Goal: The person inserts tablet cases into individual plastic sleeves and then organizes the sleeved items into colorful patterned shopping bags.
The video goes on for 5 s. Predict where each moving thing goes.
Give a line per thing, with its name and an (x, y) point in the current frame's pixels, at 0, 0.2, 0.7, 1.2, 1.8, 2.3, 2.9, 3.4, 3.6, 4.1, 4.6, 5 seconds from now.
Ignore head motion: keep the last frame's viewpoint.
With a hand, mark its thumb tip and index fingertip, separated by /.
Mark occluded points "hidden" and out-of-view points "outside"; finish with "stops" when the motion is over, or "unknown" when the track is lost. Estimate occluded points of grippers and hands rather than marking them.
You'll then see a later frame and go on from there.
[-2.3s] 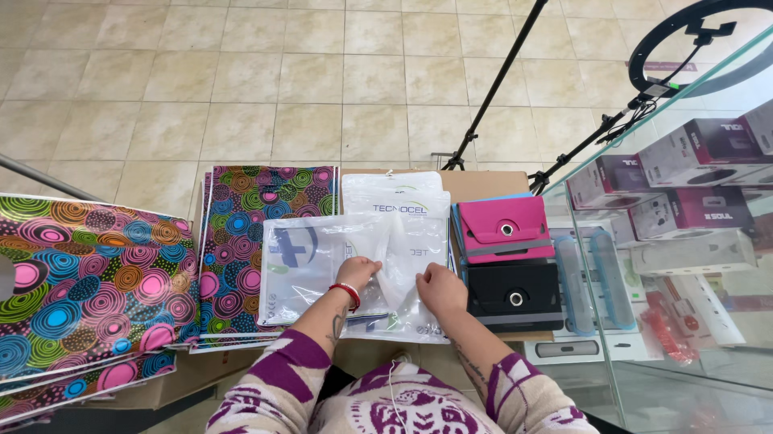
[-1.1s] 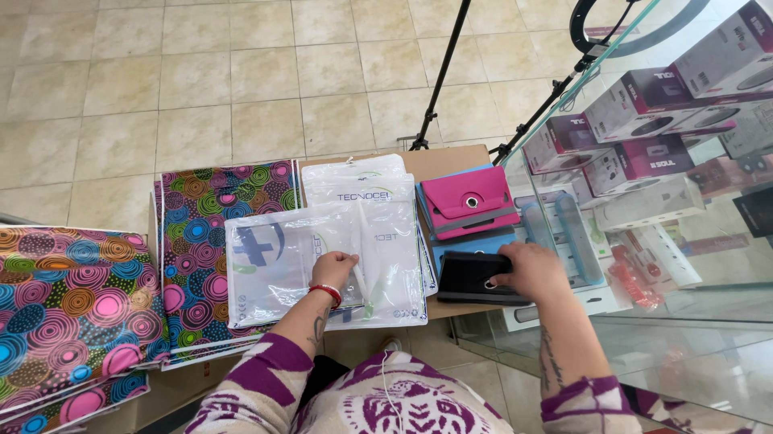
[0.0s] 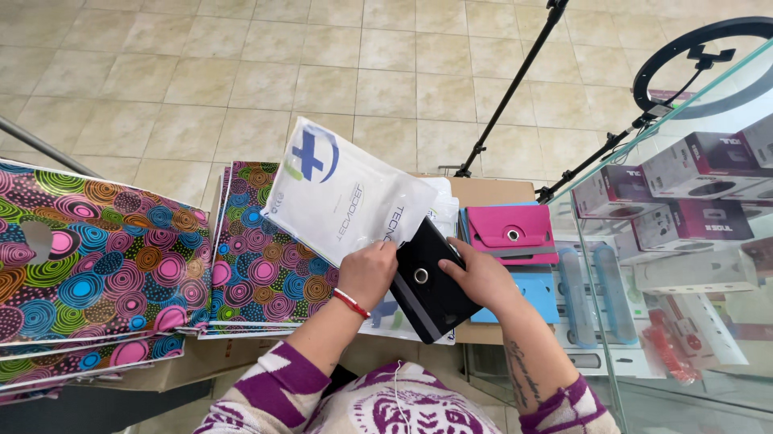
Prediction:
black tablet case: (430, 280) (434, 283) (436, 274) (425, 226) (383, 241) (385, 259) (318, 252) (282, 248) (275, 240) (293, 245) (305, 243) (302, 242)
white Tecnocel plastic sleeve: (348, 203) (350, 201) (402, 204) (438, 222) (427, 254) (387, 238) (323, 233) (299, 231) (293, 226) (308, 229) (318, 230) (318, 230)
left hand: (391, 254)/(387, 258) (392, 249)/(389, 252) (418, 267)/(420, 267) (421, 226)/(420, 226) (452, 255)/(453, 242) (389, 211)/(385, 209) (326, 208)/(318, 207) (267, 185)/(264, 194) (259, 183)/(256, 185) (295, 197)/(286, 205) (305, 202)/(298, 201) (301, 204)/(297, 202)
right hand: (442, 265)/(450, 240) (443, 271)/(459, 230) (450, 261)/(476, 228) (474, 240)/(499, 199) (479, 226)/(474, 221) (404, 210)/(404, 205) (360, 219)/(365, 220) (367, 220)/(367, 217) (357, 219)/(359, 215) (342, 213)/(336, 208) (353, 213)/(354, 211) (368, 219)/(367, 218)

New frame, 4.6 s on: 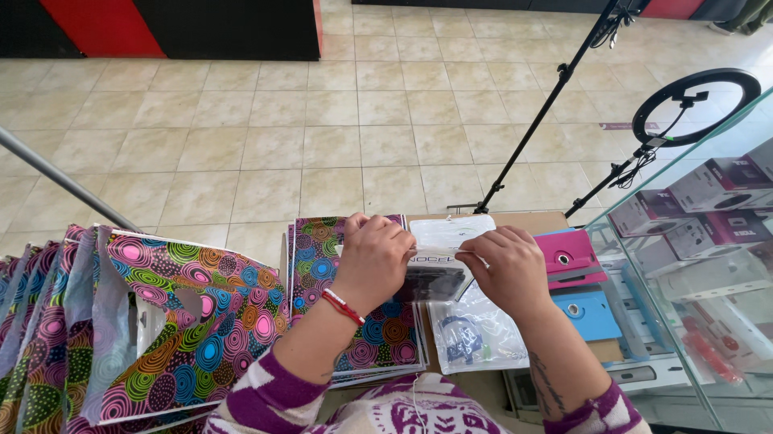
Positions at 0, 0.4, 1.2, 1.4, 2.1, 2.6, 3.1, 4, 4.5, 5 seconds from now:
black tablet case: (428, 283) (426, 283) (443, 286) (453, 292) (449, 287) (428, 311) (464, 267) (465, 274) (465, 272) (487, 266)
white Tecnocel plastic sleeve: (431, 271) (432, 271) (444, 277) (454, 283) (453, 275) (435, 293) (480, 246) (489, 253) (491, 250) (522, 246)
colorful patterned shopping bag: (326, 280) (326, 280) (326, 280) (326, 280) (326, 280) (326, 280) (351, 293) (351, 295) (274, 269) (374, 257)
left hand: (415, 248)/(408, 248) (415, 250)/(412, 248) (445, 261)/(437, 262) (453, 269)/(444, 271) (445, 261)/(434, 260) (430, 242)/(421, 242) (385, 294)/(376, 284) (365, 313)/(372, 305) (310, 313)/(313, 297) (376, 301)/(396, 298)
right hand: (462, 253)/(464, 251) (474, 257)/(475, 256) (476, 263)/(477, 262) (466, 272)/(468, 268) (471, 267)/(470, 264) (450, 286)/(472, 274) (499, 259)/(502, 257) (509, 257)/(513, 258) (508, 254)/(513, 252) (546, 247)/(550, 243)

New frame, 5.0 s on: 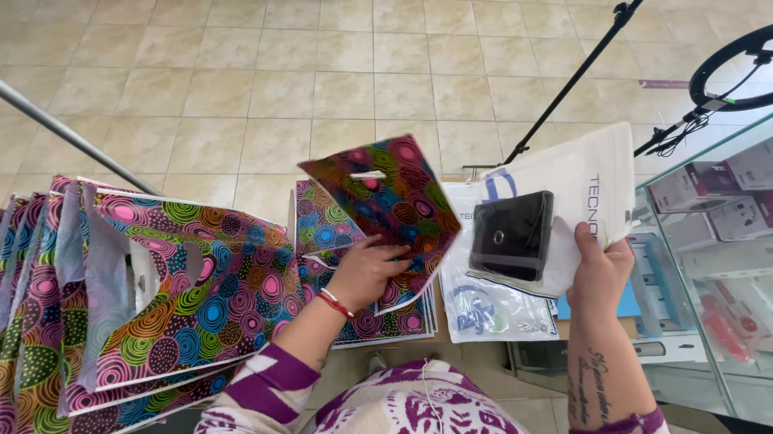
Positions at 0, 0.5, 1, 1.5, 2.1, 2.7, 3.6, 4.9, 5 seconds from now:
black tablet case: (511, 236) (565, 245) (549, 244) (543, 251) (533, 247) (537, 248) (529, 250) (496, 237) hidden
white Tecnocel plastic sleeve: (552, 217) (611, 225) (595, 225) (584, 229) (572, 224) (572, 225) (560, 232) (526, 222) (519, 215)
colorful patterned shopping bag: (386, 217) (398, 247) (384, 257) (381, 259) (380, 257) (381, 258) (377, 255) (416, 248) (437, 250)
left hand: (388, 265)/(409, 263) (374, 278)/(381, 283) (431, 271)/(427, 271) (452, 275)/(441, 273) (444, 271)/(436, 258) (453, 257)/(446, 262) (434, 242)/(436, 243) (476, 227)/(479, 227) (482, 220)/(486, 221)
right hand: (580, 220)/(584, 215) (638, 237)/(643, 223) (634, 225)/(626, 220) (617, 230)/(610, 225) (607, 223)/(595, 215) (609, 226)/(599, 217) (616, 227)/(597, 219) (541, 226)/(518, 223) (533, 220)/(508, 219)

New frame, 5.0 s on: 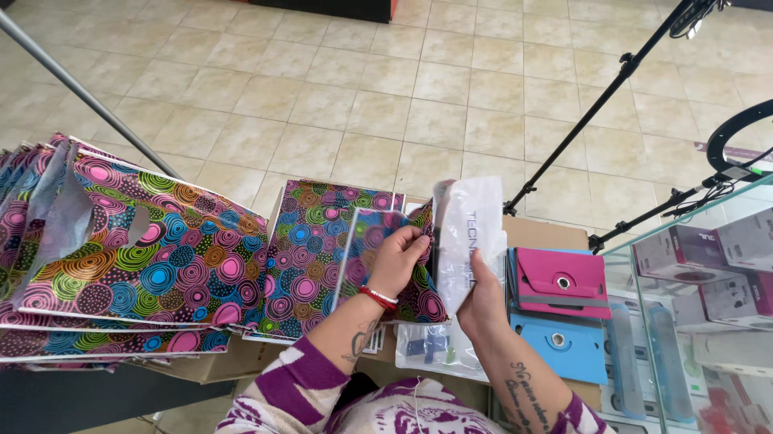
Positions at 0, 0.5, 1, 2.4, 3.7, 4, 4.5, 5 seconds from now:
white Tecnocel plastic sleeve: (465, 241) (420, 210) hidden hidden hidden hidden hidden hidden
colorful patterned shopping bag: (389, 263) (410, 241) (376, 212) (182, 255) (173, 265) stops
white Tecnocel plastic sleeve: (441, 338) (441, 338) (441, 338) (441, 338) (441, 338) (441, 338) (441, 338) (470, 284)
left hand: (426, 238)/(431, 241) (386, 201)/(392, 207) (382, 259)/(355, 210) (64, 259)/(56, 230) (322, 315)/(326, 301) (356, 312)/(354, 304) (404, 319)/(398, 306) (415, 319)/(410, 293)
right hand: (475, 247)/(457, 244) (441, 253)/(430, 237) (379, 243)/(368, 208) (208, 272)/(238, 257) (373, 306)/(390, 274) (420, 319)/(451, 282) (426, 341)/(445, 293) (443, 323)/(446, 303)

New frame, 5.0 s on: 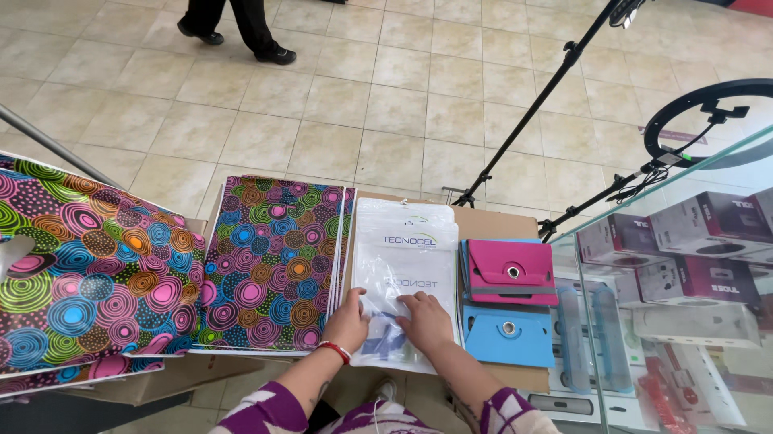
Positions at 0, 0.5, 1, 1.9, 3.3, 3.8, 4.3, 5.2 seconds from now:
white Tecnocel plastic sleeve: (405, 289) (335, 290) (343, 287) (347, 274) (408, 276) (407, 288) (407, 295) (409, 322)
pink tablet case: (511, 269) (511, 269) (511, 269) (468, 288) (410, 262) (388, 264) (358, 243) (419, 295)
left hand: (368, 317)/(363, 290) (293, 256)/(314, 237) (412, 309)/(403, 274) (404, 297)/(398, 295) (419, 293)/(419, 293) (437, 317)/(437, 317) (434, 278)/(432, 259) (430, 259)/(419, 262)
right hand: (397, 318)/(400, 297) (447, 310)/(445, 298) (510, 289)/(508, 303) (497, 296)/(492, 290) (484, 263)/(479, 257) (482, 262)/(491, 265) (451, 232)/(449, 233) (431, 258)/(439, 262)

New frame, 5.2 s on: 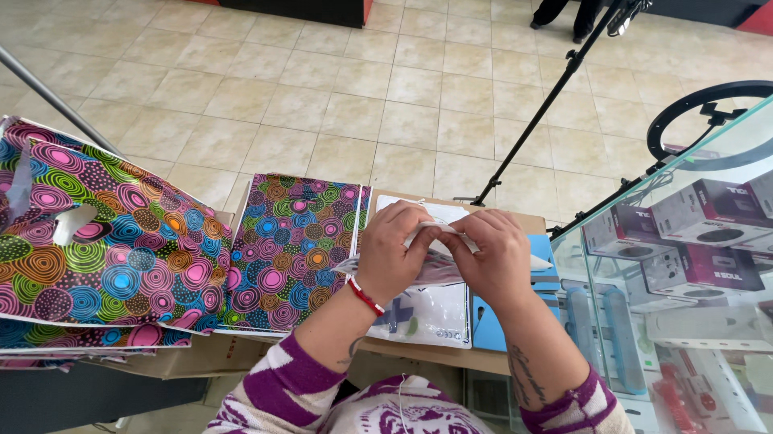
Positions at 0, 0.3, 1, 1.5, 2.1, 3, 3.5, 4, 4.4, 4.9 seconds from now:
white Tecnocel plastic sleeve: (425, 256) (431, 255) (432, 258) (436, 261) (436, 267) (428, 256) (418, 231) (425, 238) (442, 230) (484, 215)
pink tablet case: (432, 265) (431, 271) (428, 275) (433, 271) (432, 273) (427, 268) (415, 249) (418, 251) (431, 237) (455, 212)
colorful patterned shopping bag: (292, 253) (292, 253) (292, 253) (292, 253) (292, 253) (292, 253) (292, 253) (292, 253) (288, 248) (317, 230)
left hand: (443, 226)/(433, 231) (431, 222)/(423, 224) (424, 223)/(417, 205) (430, 238)/(421, 237) (429, 246)/(420, 253) (413, 237)/(409, 246) (328, 247)/(327, 222) (337, 302)/(330, 290) (310, 276)/(309, 275) (348, 293)/(346, 292)
right hand: (444, 232)/(451, 235) (460, 236)/(463, 235) (469, 246)/(471, 244) (462, 245)/(464, 243) (475, 254)/(474, 251) (462, 257)/(455, 231) (433, 241)/(454, 221) (435, 254)/(456, 252) (455, 242)/(468, 247) (495, 220)/(498, 226)

